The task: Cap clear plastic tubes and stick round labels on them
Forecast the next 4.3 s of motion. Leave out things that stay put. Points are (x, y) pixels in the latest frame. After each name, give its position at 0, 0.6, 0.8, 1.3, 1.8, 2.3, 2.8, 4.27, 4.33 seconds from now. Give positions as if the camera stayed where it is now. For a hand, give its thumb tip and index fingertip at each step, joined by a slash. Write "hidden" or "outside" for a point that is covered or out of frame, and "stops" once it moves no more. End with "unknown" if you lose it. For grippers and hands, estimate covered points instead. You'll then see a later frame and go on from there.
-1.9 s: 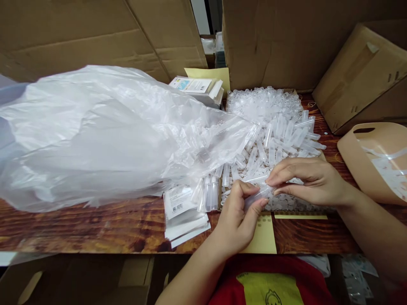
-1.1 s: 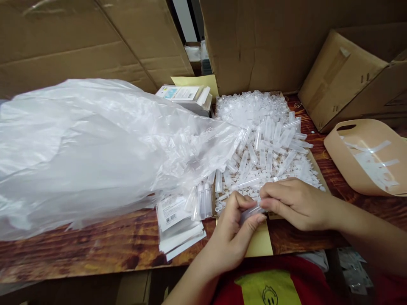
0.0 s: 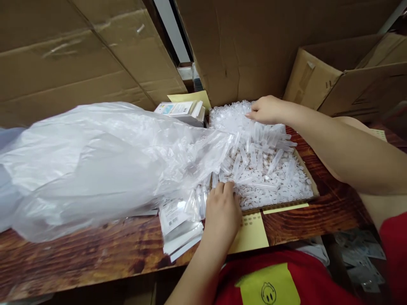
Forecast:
clear plastic tube: (275, 162) (275, 162) (275, 162) (257, 179) (258, 186) (272, 183) (276, 184) (271, 202) (271, 202)
small white tube tip: hidden hidden hidden (236, 186) (241, 190) (250, 192) (259, 194) (249, 202) (251, 201)
left hand: (233, 194)/(235, 187) (228, 194)/(234, 187) (229, 196)/(236, 190) (236, 192)/(236, 182) (244, 198)/(233, 172) (250, 195)/(263, 171) (262, 202)/(248, 172) (245, 200)/(248, 203) (246, 199)/(250, 202)
right hand: (238, 120)/(253, 120) (296, 159)/(289, 165) (293, 168)/(288, 171) (266, 180)/(262, 177) (264, 188)/(258, 184) (265, 189)/(261, 188) (271, 187)/(270, 186) (273, 211)/(266, 198) (275, 212)/(268, 197)

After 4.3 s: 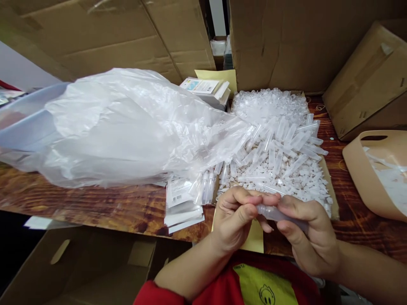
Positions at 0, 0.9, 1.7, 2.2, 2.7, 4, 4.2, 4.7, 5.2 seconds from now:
clear plastic tube: (282, 217) hidden (242, 191) (248, 194) (253, 204) (282, 109) hidden hidden hidden
clear plastic cap: hidden hidden (308, 166) (292, 171) (271, 198) hidden hidden hidden hidden
right hand: (283, 228)/(280, 211) (300, 176)/(300, 181) (300, 172)/(304, 166) (285, 178)/(283, 170) (270, 202)/(270, 203) (275, 97)/(287, 114) (293, 145)/(305, 144) (300, 155)/(294, 148) (289, 160)/(296, 153)

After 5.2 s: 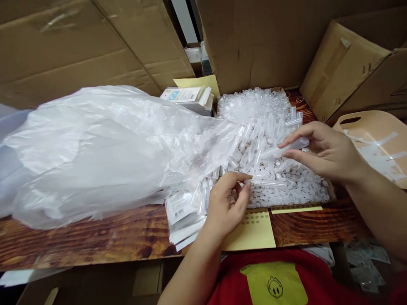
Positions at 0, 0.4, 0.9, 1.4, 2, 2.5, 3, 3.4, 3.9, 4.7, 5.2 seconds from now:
clear plastic tube: (286, 148) (276, 191) (259, 192) (262, 201) (249, 184) (251, 189) (243, 188) (235, 189) (239, 187) (244, 187) (265, 141)
clear plastic cap: hidden hidden hidden hidden hidden hidden hidden (293, 136) (259, 180) (259, 182) hidden
small white tube tip: (250, 180) (243, 180) (242, 182) (248, 191) hidden hidden hidden hidden hidden hidden hidden
left hand: (248, 184)/(251, 182) (247, 184)/(248, 172) (238, 177)/(252, 175) (244, 181)/(255, 184) (239, 174)/(247, 169) (256, 191)/(252, 185) (241, 181)/(236, 192) (228, 171)/(223, 190) (229, 171)/(225, 189) (237, 169)/(231, 189) (248, 186)/(242, 185)
right hand: (283, 153)/(288, 145) (272, 200)/(281, 190) (275, 211)/(265, 217) (268, 217)/(264, 222) (265, 211)/(252, 204) (300, 143)/(296, 147) (296, 143)/(293, 142) (287, 142)/(287, 137) (259, 183)/(259, 184) (258, 186)/(256, 185) (252, 138)/(270, 151)

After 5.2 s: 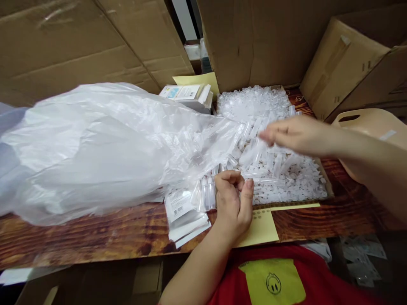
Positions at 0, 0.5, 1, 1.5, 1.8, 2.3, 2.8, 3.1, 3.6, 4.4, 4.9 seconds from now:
clear plastic tube: hidden hidden (275, 156) (290, 175) (283, 180) (283, 192) (280, 186) (274, 195) (253, 182) (246, 176) (251, 181)
clear plastic cap: hidden hidden hidden hidden hidden hidden hidden hidden hidden (297, 158) (268, 160)
left hand: (247, 184)/(241, 183) (251, 188)/(256, 185) (253, 187)/(257, 185) (261, 182)/(245, 164) (261, 188)/(250, 165) (258, 183)/(250, 187) (256, 180)/(251, 179) (247, 178)/(254, 172) (246, 179)/(257, 171) (249, 177)/(245, 174) (255, 182)/(252, 179)
right hand: (251, 135)/(269, 149) (296, 157)/(289, 162) (286, 160)/(281, 167) (282, 183)/(283, 177) (277, 185)/(276, 181) (277, 199)/(279, 189) (272, 196)/(276, 188) (269, 202)/(270, 191) (255, 195)/(250, 193) (300, 163)/(289, 163) (266, 161)/(266, 152)

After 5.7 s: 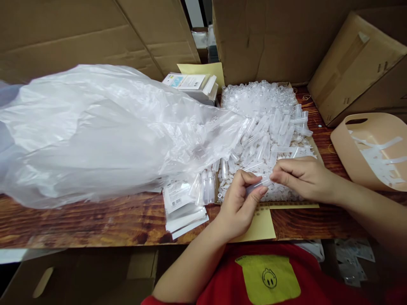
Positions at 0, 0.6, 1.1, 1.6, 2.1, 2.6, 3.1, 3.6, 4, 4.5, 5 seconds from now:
clear plastic tube: (257, 186) (270, 183) (279, 108) (291, 114) stops
clear plastic tube: hidden hidden hidden (286, 152) (305, 135) (276, 156) (279, 175) (277, 185) (243, 170) (248, 171) (249, 177)
left hand: (263, 188)/(259, 186) (265, 193)/(271, 196) (250, 187)/(255, 185) (254, 184)/(260, 179) (255, 183)/(259, 181) (258, 176)/(256, 176) (253, 167)/(248, 170) (258, 176)/(253, 177) (246, 161)/(247, 159) (249, 169)/(253, 169) (258, 173)/(258, 174)
right hand: (274, 178)/(279, 183) (262, 171)/(278, 189) (262, 110)/(268, 108) (290, 154)/(280, 153) (300, 143)/(297, 138) (281, 154)/(278, 161) (278, 183)/(279, 177) (272, 192)/(277, 194) (278, 176)/(271, 166) (303, 151)/(299, 152) (297, 152)/(295, 151)

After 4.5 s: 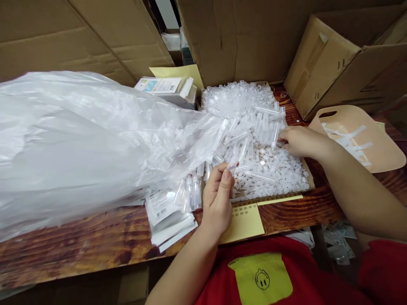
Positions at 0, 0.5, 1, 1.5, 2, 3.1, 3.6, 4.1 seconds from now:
clear plastic tube: (230, 171) (232, 177) (234, 176) (244, 178) (245, 180) (269, 142) (265, 112) (268, 112)
clear plastic cap: hidden (276, 144) (269, 145) (261, 166) (258, 172) hidden hidden hidden
left hand: (229, 170)/(235, 169) (239, 173)/(241, 173) (240, 172)/(241, 173) (246, 179)/(249, 180) (247, 183)/(242, 183) (251, 178)/(242, 165) (239, 185)/(242, 184) (238, 182)/(241, 184)
right hand: (284, 146)/(281, 147) (278, 147)/(276, 146) (265, 153)/(270, 144) (259, 175)/(256, 167) (258, 172)/(263, 177) (279, 131)/(292, 148) (258, 119)/(259, 108) (278, 164)/(268, 167)

